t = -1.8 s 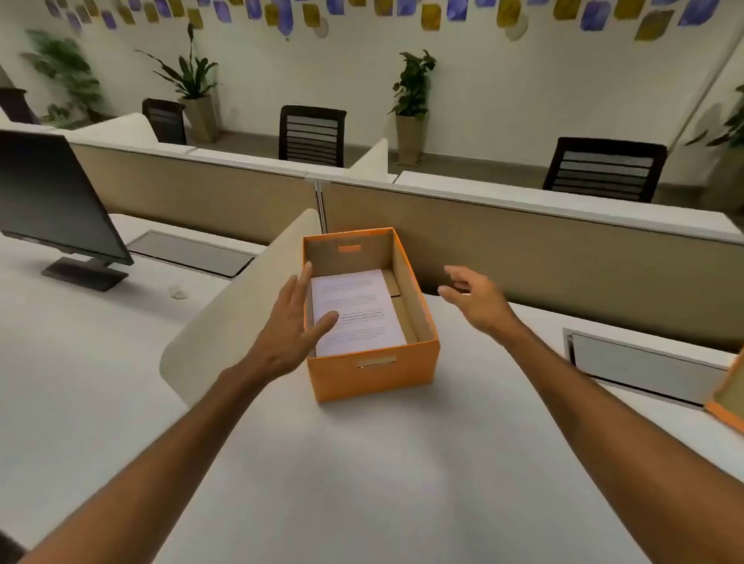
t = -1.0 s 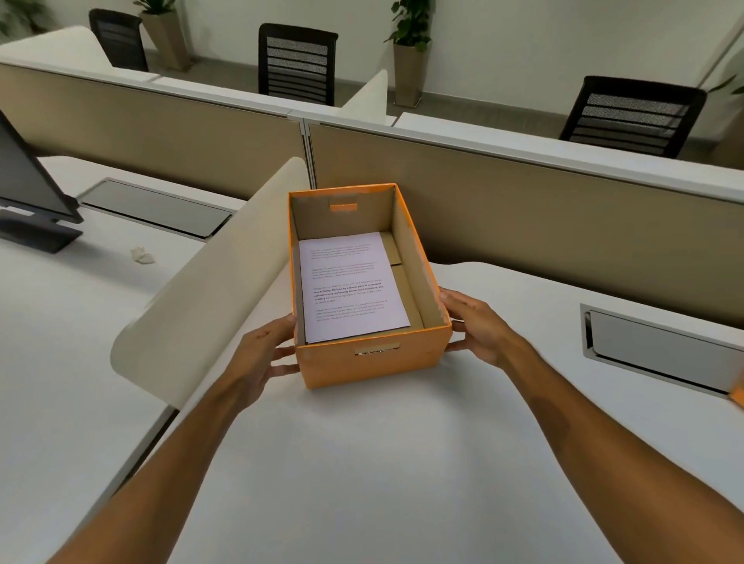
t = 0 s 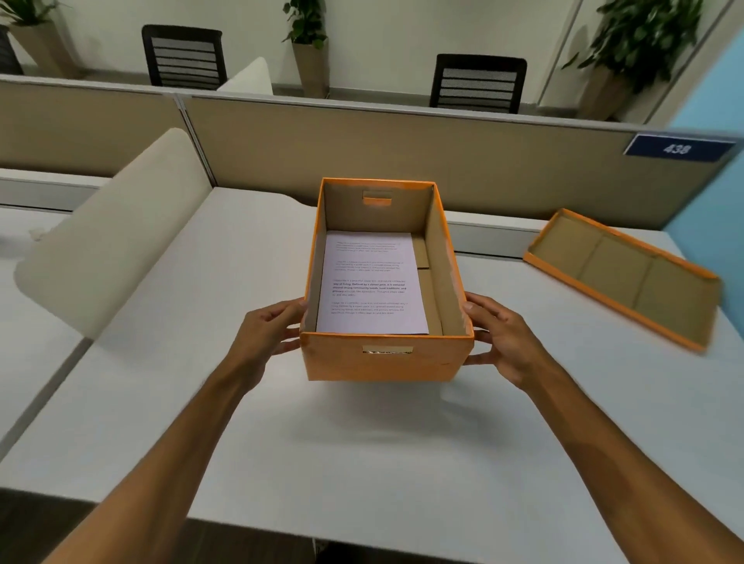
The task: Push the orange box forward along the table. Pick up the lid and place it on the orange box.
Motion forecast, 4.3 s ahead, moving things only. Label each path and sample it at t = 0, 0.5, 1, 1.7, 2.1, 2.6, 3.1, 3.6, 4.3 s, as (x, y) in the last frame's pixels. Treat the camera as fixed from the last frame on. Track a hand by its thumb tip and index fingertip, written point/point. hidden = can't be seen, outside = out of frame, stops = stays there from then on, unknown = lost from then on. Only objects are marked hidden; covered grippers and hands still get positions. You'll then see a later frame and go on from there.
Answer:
orange cardboard box: (382, 285) (467, 369) (473, 391) stops
orange box lid: (622, 277) (622, 277) (622, 277) (622, 277) (622, 277) (622, 277) (622, 277) (622, 277) (628, 259)
left hand: (304, 297)/(314, 301) (385, 401)/(390, 396) (392, 429)/(392, 419) (398, 430)/(375, 403) (503, 436)/(477, 387) (692, 392)/(668, 353) (706, 352)/(673, 330) (644, 318)/(625, 317) (657, 295)/(644, 293)
right hand: (464, 302)/(458, 291) (580, 419)/(564, 397) (587, 462)/(572, 435) (596, 459)/(580, 444) (647, 466)/(637, 442) outside outside (721, 331)/(723, 327) (715, 316)/(724, 312)

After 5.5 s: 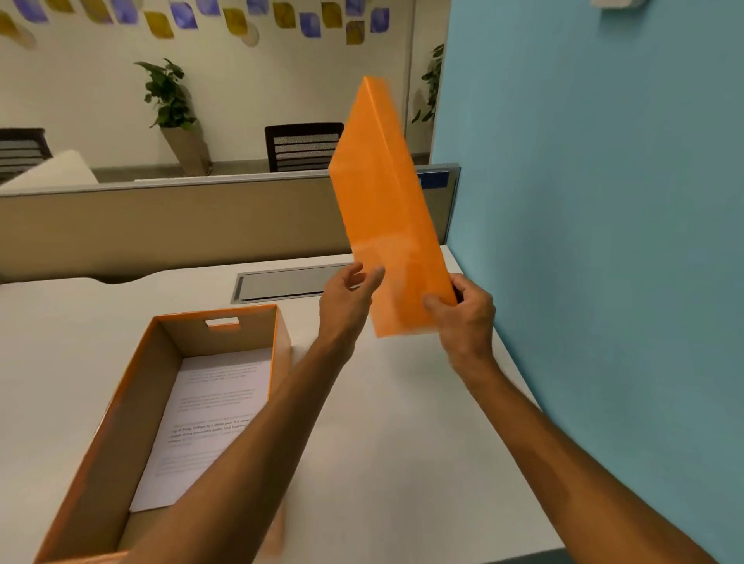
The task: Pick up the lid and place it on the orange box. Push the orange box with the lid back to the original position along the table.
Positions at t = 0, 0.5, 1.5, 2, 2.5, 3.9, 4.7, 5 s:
orange box lid: (387, 215) (338, 245) (187, 402) (192, 409) (194, 410) (228, 418) (231, 420) (222, 414)
left hand: (381, 265)/(362, 265) (242, 336)/(250, 339) (32, 507)/(48, 500) (33, 519)/(51, 511) (42, 530)/(59, 518) (124, 331)/(131, 340) (133, 337)/(133, 339) (109, 392)/(115, 387)
right hand: (421, 284)/(431, 280) (395, 316)/(405, 298) (234, 473)/(253, 450) (249, 475)/(265, 451) (250, 479)/(264, 454) (254, 316)/(272, 301) (254, 321)/(275, 299) (256, 364)/(277, 351)

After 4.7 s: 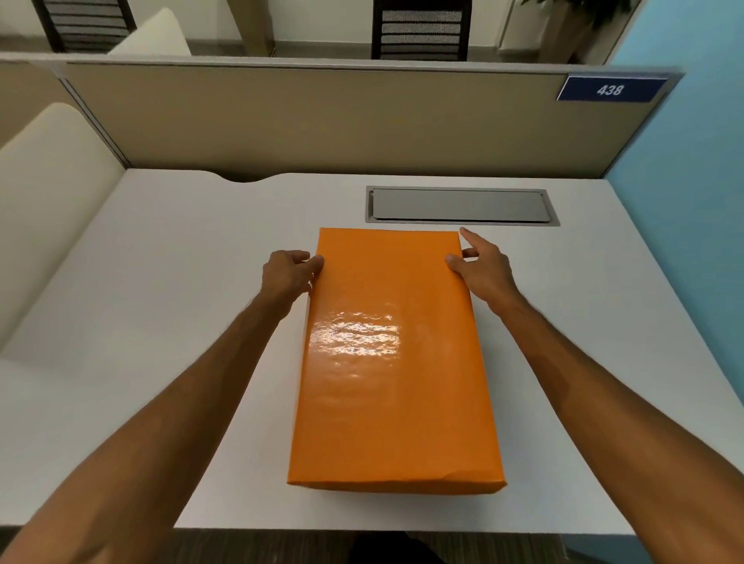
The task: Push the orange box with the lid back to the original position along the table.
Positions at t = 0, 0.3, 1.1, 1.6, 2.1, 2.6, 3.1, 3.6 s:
orange cardboard box: (395, 491) (395, 491) (392, 491) (361, 468) (245, 406) (133, 319) (101, 281) (100, 269)
orange box lid: (393, 349) (393, 350) (392, 358) (349, 329) (231, 275) (136, 214) (109, 188) (106, 180)
left hand: (320, 255)/(309, 255) (313, 313)/(306, 305) (325, 401)/(304, 360) (276, 377)/(254, 339) (153, 323)/(140, 295) (55, 243)/(68, 236) (38, 209)/(49, 203) (37, 199)/(48, 196)
right hand: (448, 254)/(465, 231) (464, 306)/(475, 292) (469, 407)/(477, 362) (433, 372)/(441, 325) (307, 306)/(329, 272) (197, 242)/(230, 234) (158, 214)/(187, 209) (157, 200)/(185, 199)

